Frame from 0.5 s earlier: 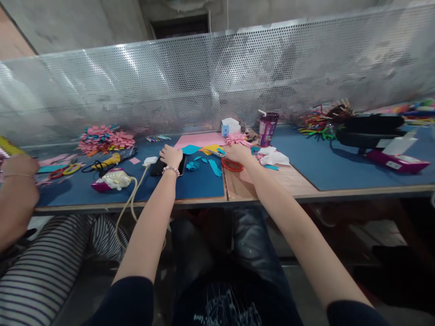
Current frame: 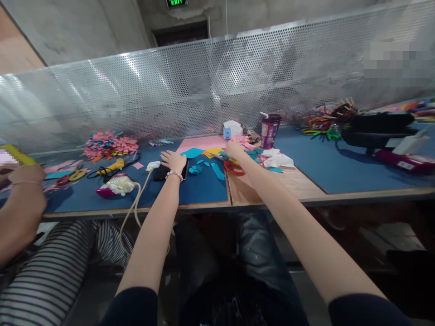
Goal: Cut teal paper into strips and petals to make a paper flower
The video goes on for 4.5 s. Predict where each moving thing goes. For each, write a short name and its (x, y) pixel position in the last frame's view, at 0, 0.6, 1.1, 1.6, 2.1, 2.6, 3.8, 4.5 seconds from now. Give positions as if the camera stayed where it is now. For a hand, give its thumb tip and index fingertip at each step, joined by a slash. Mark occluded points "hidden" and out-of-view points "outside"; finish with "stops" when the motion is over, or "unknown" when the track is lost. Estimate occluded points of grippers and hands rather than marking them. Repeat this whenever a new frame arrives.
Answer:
teal paper strip: hidden (217, 146) (203, 158) (200, 155) (205, 151) (200, 148) (204, 148) (203, 142)
red-handled scissors: (233, 168) (233, 168) (233, 168) (233, 168) (233, 168) (235, 168) (226, 146) (233, 143)
left hand: (184, 157)/(168, 151) (198, 150)/(199, 148) (204, 153)/(204, 154) (200, 151)/(199, 159) (208, 155)/(206, 157) (204, 151)/(201, 151) (206, 151)/(204, 151) (205, 144)/(204, 146)
right hand: (224, 153)/(229, 149) (216, 146)/(217, 146) (203, 162)/(208, 159) (200, 161)/(206, 156) (210, 145)/(212, 144) (229, 165)/(229, 161) (227, 147)/(229, 145) (231, 137)/(235, 145)

